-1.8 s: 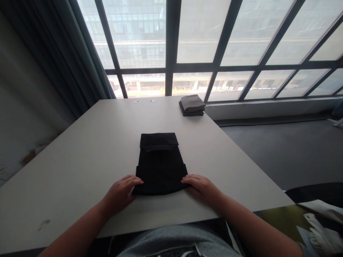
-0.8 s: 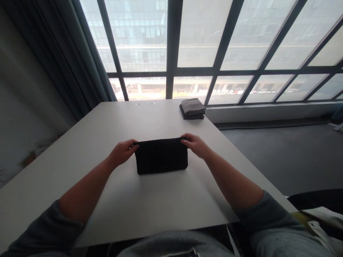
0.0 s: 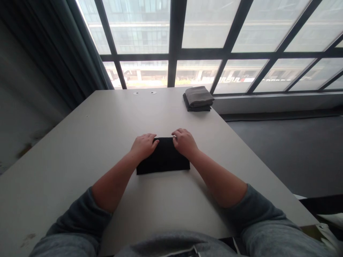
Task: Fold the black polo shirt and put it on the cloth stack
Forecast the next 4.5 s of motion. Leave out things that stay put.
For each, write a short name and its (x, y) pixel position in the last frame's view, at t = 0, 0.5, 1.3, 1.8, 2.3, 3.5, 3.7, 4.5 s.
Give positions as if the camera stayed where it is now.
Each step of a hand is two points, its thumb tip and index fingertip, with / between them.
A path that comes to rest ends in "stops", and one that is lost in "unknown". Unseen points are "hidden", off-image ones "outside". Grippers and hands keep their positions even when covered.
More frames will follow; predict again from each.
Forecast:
left hand: (157, 141)/(156, 137) (156, 142)/(157, 139) (148, 139)/(147, 139) (165, 148)/(165, 139) (155, 145)/(153, 137) (162, 148)/(163, 139) (167, 152)/(168, 142) (163, 160)/(164, 144)
right hand: (174, 137)/(171, 136) (165, 144)/(165, 138) (172, 138)/(171, 137) (173, 138)/(169, 134) (164, 146)/(167, 137) (172, 141)/(172, 135) stops

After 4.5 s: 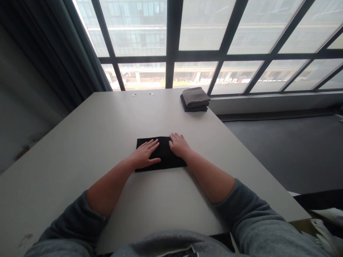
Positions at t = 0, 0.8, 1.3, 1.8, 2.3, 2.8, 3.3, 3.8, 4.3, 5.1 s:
black polo shirt: (163, 153) (160, 153) (159, 154) (159, 154) (159, 154) (159, 153) (159, 154) (159, 153) (158, 152) (161, 146)
left hand: (160, 160)/(161, 144) (150, 144)/(148, 137) (149, 144)/(149, 138) (148, 143)/(147, 137) (145, 141)/(147, 137) (145, 142)/(147, 138) (144, 139)/(146, 136) (143, 137)/(145, 133) stops

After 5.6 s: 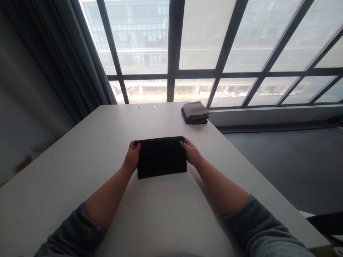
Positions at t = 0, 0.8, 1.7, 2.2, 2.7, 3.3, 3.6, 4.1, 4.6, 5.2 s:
black polo shirt: (162, 157) (156, 167) (156, 169) (156, 169) (155, 170) (157, 171) (155, 168) (155, 172) (165, 163) (187, 126)
left hand: (140, 143)/(139, 143) (138, 148)/(138, 150) (147, 145)/(149, 147) (147, 145)/(149, 146) (153, 148)/(155, 152) (150, 149)/(146, 156) (146, 147)/(144, 154) (148, 150)/(145, 158) (146, 152)/(143, 159) (142, 153)/(140, 158)
right hand: (179, 141)/(177, 140) (171, 149)/(172, 148) (169, 151)/(167, 148) (168, 152)/(166, 149) (167, 153)/(166, 150) (169, 155)/(168, 142) (170, 162)/(168, 138) (169, 168)/(161, 158) (177, 151)/(166, 148) unknown

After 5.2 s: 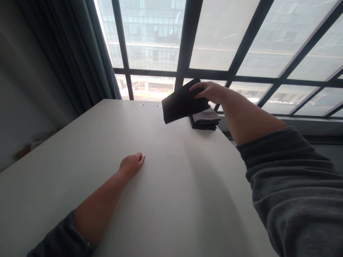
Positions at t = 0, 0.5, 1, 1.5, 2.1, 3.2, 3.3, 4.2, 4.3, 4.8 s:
black polo shirt: (195, 131) (206, 113) stops
left hand: (143, 156)/(140, 161) (143, 157)/(140, 162) (143, 157)/(140, 162) (144, 158)/(142, 161) (149, 165)/(150, 161) (149, 181)/(152, 169) (151, 189)/(154, 174) unknown

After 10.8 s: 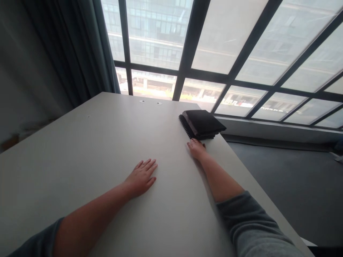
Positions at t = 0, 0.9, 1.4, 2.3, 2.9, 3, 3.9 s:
black polo shirt: hidden (202, 139) (204, 132) (170, 193) (170, 204) (171, 205) (174, 211)
left hand: (153, 177)/(158, 166) (153, 175)/(157, 164) (154, 174)/(158, 162) (137, 159)/(137, 157) (151, 189)/(159, 180) (151, 187)/(155, 182) (134, 166)/(133, 168)

